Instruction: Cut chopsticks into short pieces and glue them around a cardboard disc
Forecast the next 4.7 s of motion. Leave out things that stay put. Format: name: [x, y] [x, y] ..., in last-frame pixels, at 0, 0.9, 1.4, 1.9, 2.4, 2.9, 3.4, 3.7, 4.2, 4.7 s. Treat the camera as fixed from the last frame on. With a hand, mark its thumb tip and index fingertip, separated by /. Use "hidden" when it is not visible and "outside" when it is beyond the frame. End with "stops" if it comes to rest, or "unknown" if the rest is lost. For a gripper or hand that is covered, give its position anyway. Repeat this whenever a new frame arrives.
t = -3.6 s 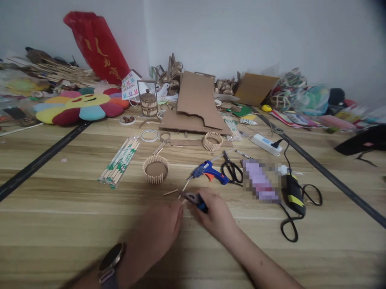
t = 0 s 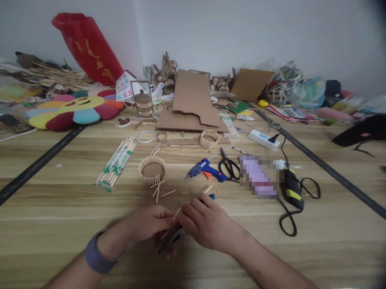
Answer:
blue-handled pliers: [180, 230] [190, 206] [197, 203] [200, 201] [200, 198] [201, 199] [201, 200] [202, 200] [211, 167] [202, 196]
long wooden chopstick: [192, 203] [180, 178] [199, 184] [195, 189] [178, 178] [176, 178] [188, 189] [198, 209] [178, 172] [175, 168]
short chopstick piece: hidden hidden hidden [184, 222] [181, 204] [179, 204] [178, 204] [177, 204] [176, 204] [169, 192]
left hand: [184, 216]/[179, 236] [184, 205]/[185, 214] [190, 218]/[191, 230] [197, 210]/[194, 222] [189, 196]/[188, 205] [185, 195]/[184, 204] [192, 223]/[195, 233] [198, 250]/[196, 268] [185, 196]/[185, 208] [176, 186]/[177, 195]
right hand: [183, 218]/[184, 220] [179, 218]/[184, 206] [181, 207]/[188, 214] [184, 204]/[187, 204] [182, 208]/[187, 186] unknown

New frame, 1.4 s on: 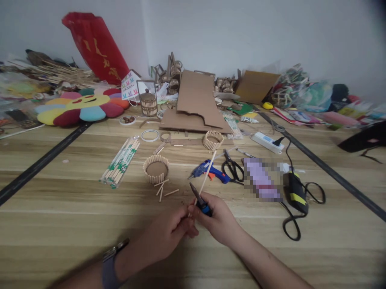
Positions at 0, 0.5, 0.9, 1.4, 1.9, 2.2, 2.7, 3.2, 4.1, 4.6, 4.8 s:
blue-handled pliers: [202, 203] [204, 201] [204, 198] [205, 199] [207, 200] [208, 200] [216, 167] [206, 196] [199, 203] [198, 202] [197, 201]
long wooden chopstick: [203, 184] [199, 189] [183, 178] [181, 177] [193, 188] [204, 208] [183, 172] [180, 168] [195, 178] stops
short chopstick piece: hidden [188, 221] [186, 203] [183, 203] [182, 203] [182, 203] [181, 203] [174, 191] [183, 199] stops
left hand: [194, 218]/[195, 229] [202, 210]/[198, 221] [194, 195]/[192, 205] [190, 195]/[188, 203] [198, 222]/[200, 232] [204, 248]/[201, 267] [190, 196]/[190, 207] [181, 186]/[182, 194] [189, 201]/[190, 215] [188, 199]/[186, 216] [187, 198]/[184, 212]
right hand: [186, 206]/[193, 214] [189, 203]/[191, 204] [186, 208]/[191, 186] unknown

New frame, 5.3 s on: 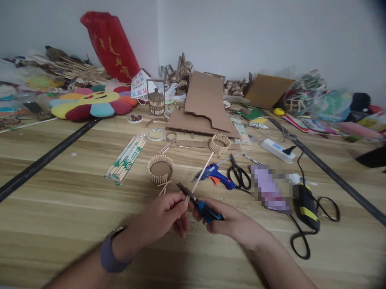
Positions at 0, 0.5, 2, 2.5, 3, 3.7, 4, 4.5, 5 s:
blue-handled pliers: [201, 206] [200, 207] [203, 197] [200, 199] [212, 199] [203, 213] [201, 216] [194, 209] [210, 206]
long wooden chopstick: [198, 180] [198, 182] [210, 195] [211, 195] [215, 193] [215, 194] [208, 192] [186, 183] [185, 178]
short chopstick piece: hidden hidden hidden hidden [180, 195] [153, 194] stops
left hand: [193, 201]/[191, 216] [193, 201]/[190, 216] [186, 205]/[189, 211] [182, 207]/[186, 212] [182, 196]/[180, 205] [193, 213]/[197, 219] [199, 222]/[201, 225] [193, 208]/[197, 204] [192, 195]/[186, 208]
right hand: [212, 232]/[196, 216] [211, 233]/[195, 217] [200, 200]/[200, 200] [199, 203]/[199, 204] [204, 201]/[206, 205] [211, 219]/[195, 206] [207, 220]/[192, 202] [187, 216]/[188, 196] [198, 214]/[200, 212]

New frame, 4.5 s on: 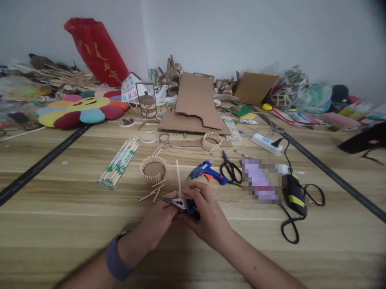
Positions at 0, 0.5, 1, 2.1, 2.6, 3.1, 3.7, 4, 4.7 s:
blue-handled pliers: [188, 206] [202, 201] [201, 206] [198, 210] [197, 210] [199, 211] [198, 212] [196, 207] [200, 210]
long wooden chopstick: [179, 181] [177, 177] [180, 182] [191, 192] [190, 191] [194, 193] [194, 194] [193, 190] [198, 192]
short chopstick piece: hidden [173, 195] [174, 198] [182, 209] [181, 207] [185, 208] [185, 209] [182, 203] [186, 206]
left hand: [186, 206]/[190, 201] [183, 192]/[179, 206] [183, 196]/[182, 209] [192, 208]/[190, 222] [191, 205]/[188, 220] [195, 208]/[191, 223] [193, 209]/[189, 224] [189, 204]/[188, 215] [190, 205]/[188, 222]
right hand: [182, 214]/[181, 194] [190, 211]/[193, 209] [195, 217]/[195, 220] [192, 223]/[195, 225] [195, 223]/[194, 223] [204, 224]/[200, 224] [194, 218]/[194, 225] [191, 213]/[186, 215] [196, 218]/[194, 223]

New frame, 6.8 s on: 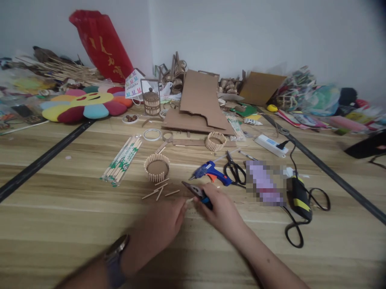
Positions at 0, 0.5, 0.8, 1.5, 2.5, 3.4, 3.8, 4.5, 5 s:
blue-handled pliers: [200, 194] [201, 207] [202, 207] [193, 202] [192, 210] [193, 199] [209, 192] [205, 203] [202, 206]
long wooden chopstick: [193, 199] [191, 212] [194, 207] [188, 188] [178, 178] [182, 184] [178, 180] [183, 184] [193, 193]
short chopstick piece: hidden hidden hidden hidden [175, 188] [175, 188] [175, 188] [178, 191] [186, 202]
right hand: [199, 197]/[200, 200] [199, 216]/[186, 190] [199, 212]/[184, 192] [187, 213]/[187, 186] [191, 226]/[183, 213] [190, 210]/[189, 197] [201, 202]/[199, 200] [209, 219]/[201, 214] [207, 225]/[199, 218]

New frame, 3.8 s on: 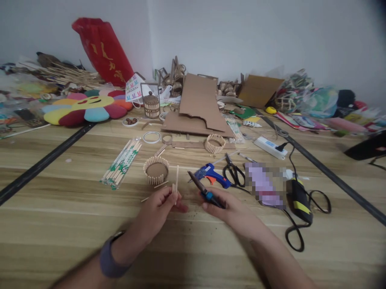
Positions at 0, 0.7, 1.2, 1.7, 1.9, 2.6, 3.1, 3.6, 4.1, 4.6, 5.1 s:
blue-handled pliers: [207, 194] [203, 206] [200, 209] [200, 209] [200, 209] [199, 209] [199, 210] [199, 210] [204, 203] [200, 198] [196, 202]
long wooden chopstick: [177, 183] [181, 186] [192, 195] [192, 196] [193, 196] [191, 196] [192, 197] [192, 197] [186, 186] [192, 202] [186, 203]
short chopstick piece: [173, 191] [176, 194] [184, 205] [185, 206] [185, 206] [184, 204] [185, 204] [184, 204] [179, 193] [186, 204] hidden
left hand: [183, 191]/[180, 201] [184, 194]/[183, 200] [193, 208]/[193, 217] [192, 210]/[194, 218] [194, 209]/[194, 218] [191, 206]/[192, 214] [192, 203]/[192, 216] [193, 204]/[191, 218] [185, 194]/[185, 204] [185, 207]/[186, 216] [181, 205]/[181, 214]
right hand: [199, 205]/[197, 203] [208, 222]/[199, 217] [205, 228]/[197, 221] [205, 227]/[197, 219] [205, 228]/[197, 220] [204, 222]/[195, 219] [204, 229]/[193, 219] [203, 228]/[193, 219] [204, 215]/[197, 208] [201, 202]/[198, 199] [200, 206]/[200, 205]

